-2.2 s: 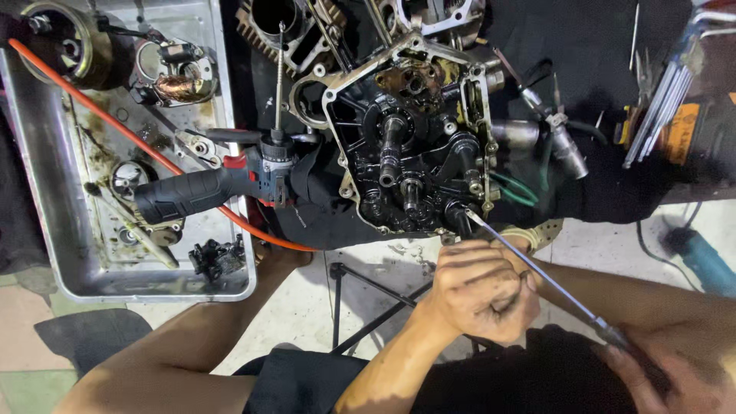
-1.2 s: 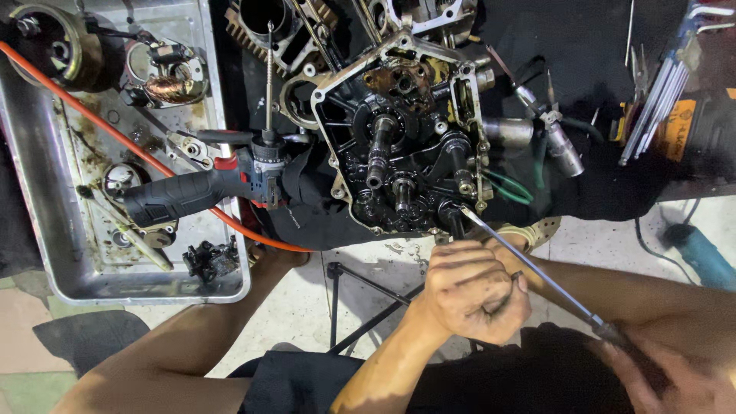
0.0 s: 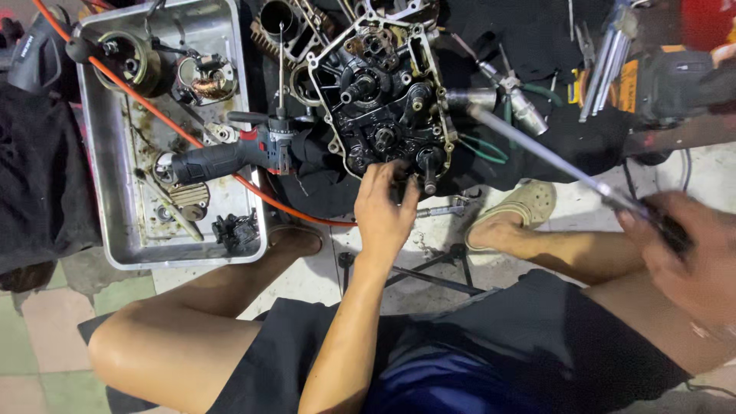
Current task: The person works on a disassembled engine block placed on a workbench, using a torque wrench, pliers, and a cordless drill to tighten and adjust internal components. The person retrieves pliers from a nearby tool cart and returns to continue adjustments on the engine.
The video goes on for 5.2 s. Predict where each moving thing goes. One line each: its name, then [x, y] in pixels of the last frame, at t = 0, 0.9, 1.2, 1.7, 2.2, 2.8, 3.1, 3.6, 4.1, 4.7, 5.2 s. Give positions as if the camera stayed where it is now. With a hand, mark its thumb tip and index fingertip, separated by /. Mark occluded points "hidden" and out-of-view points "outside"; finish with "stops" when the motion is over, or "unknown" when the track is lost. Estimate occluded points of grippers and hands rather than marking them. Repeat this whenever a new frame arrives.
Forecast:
long flat screwdriver: [581, 178] [550, 68] stops
dark splined steel shaft: [429, 175] [429, 175] [429, 175] [429, 175] [429, 175] [429, 175] [429, 175] [429, 175] [429, 175] [430, 211] [431, 240]
black coiled return spring: [429, 160] [429, 160] [429, 160] [429, 160] [429, 160] [429, 160] [429, 160] [429, 160] [431, 139] [429, 165] [235, 193]
left hand: [412, 180]/[402, 164] [423, 187]/[409, 157] [426, 187]/[410, 159] [433, 181]/[410, 154] [432, 187]/[405, 166] [262, 203]/[239, 207] [263, 214]/[243, 209] [405, 161]/[397, 155] [413, 150]/[417, 130] [403, 173]/[416, 145] [224, 204]/[214, 189]
right hand: [623, 224]/[639, 222] [445, 173]/[439, 149] [445, 182]/[438, 152] [450, 164]/[444, 145] [465, 166]/[455, 148] [480, 136]/[474, 115] [477, 135]/[473, 116] [432, 171]/[442, 171] [434, 169]/[434, 170] [433, 202]/[427, 200] [412, 249]/[408, 237]

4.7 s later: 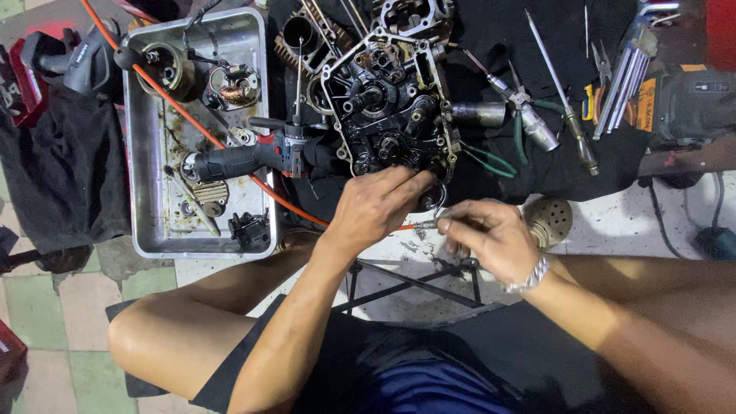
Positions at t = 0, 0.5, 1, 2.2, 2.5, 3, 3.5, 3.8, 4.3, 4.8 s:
dark splined steel shaft: [398, 254] [413, 270] [468, 204] [469, 184] [466, 192] [469, 191] [457, 190] [453, 190] [448, 192] [445, 193]
black coiled return spring: [432, 195] [256, 199] hidden [268, 224] stops
left hand: [415, 196]/[429, 171] [245, 205]/[238, 191] [312, 232]/[289, 201] [446, 205]/[437, 203] [450, 204]/[437, 206] [454, 207]/[443, 202] [446, 205]/[435, 205] [448, 206]/[436, 204] [446, 206]/[433, 202] [451, 206]/[438, 207]
right hand: [443, 227]/[439, 224] [415, 272]/[413, 259] [458, 210]/[473, 192] [434, 200]/[477, 146] [443, 194]/[462, 139] [450, 191]/[460, 137] stops

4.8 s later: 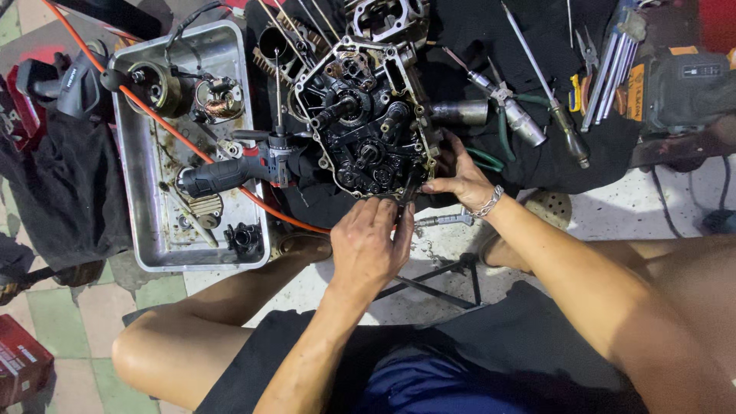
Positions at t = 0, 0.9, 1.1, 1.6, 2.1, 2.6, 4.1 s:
long flat screwdriver: [546, 87] [546, 87] [546, 87] [546, 87] [546, 87] [546, 87] [557, 77]
dark splined steel shaft: [407, 194] [411, 190] [415, 189] [415, 193] [416, 191] [424, 187] [394, 261]
left hand: [411, 208]/[398, 211] [409, 216]/[399, 202] [410, 214]/[402, 202] [414, 214]/[405, 209] [415, 214]/[406, 204] [389, 224]/[365, 211] [401, 268]/[393, 263]
right hand: [430, 187]/[438, 129] [433, 186]/[440, 129] [435, 185]/[442, 127] [435, 183]/[442, 128] [437, 183]/[444, 128] [443, 186]/[448, 138] [524, 135]/[572, 84]

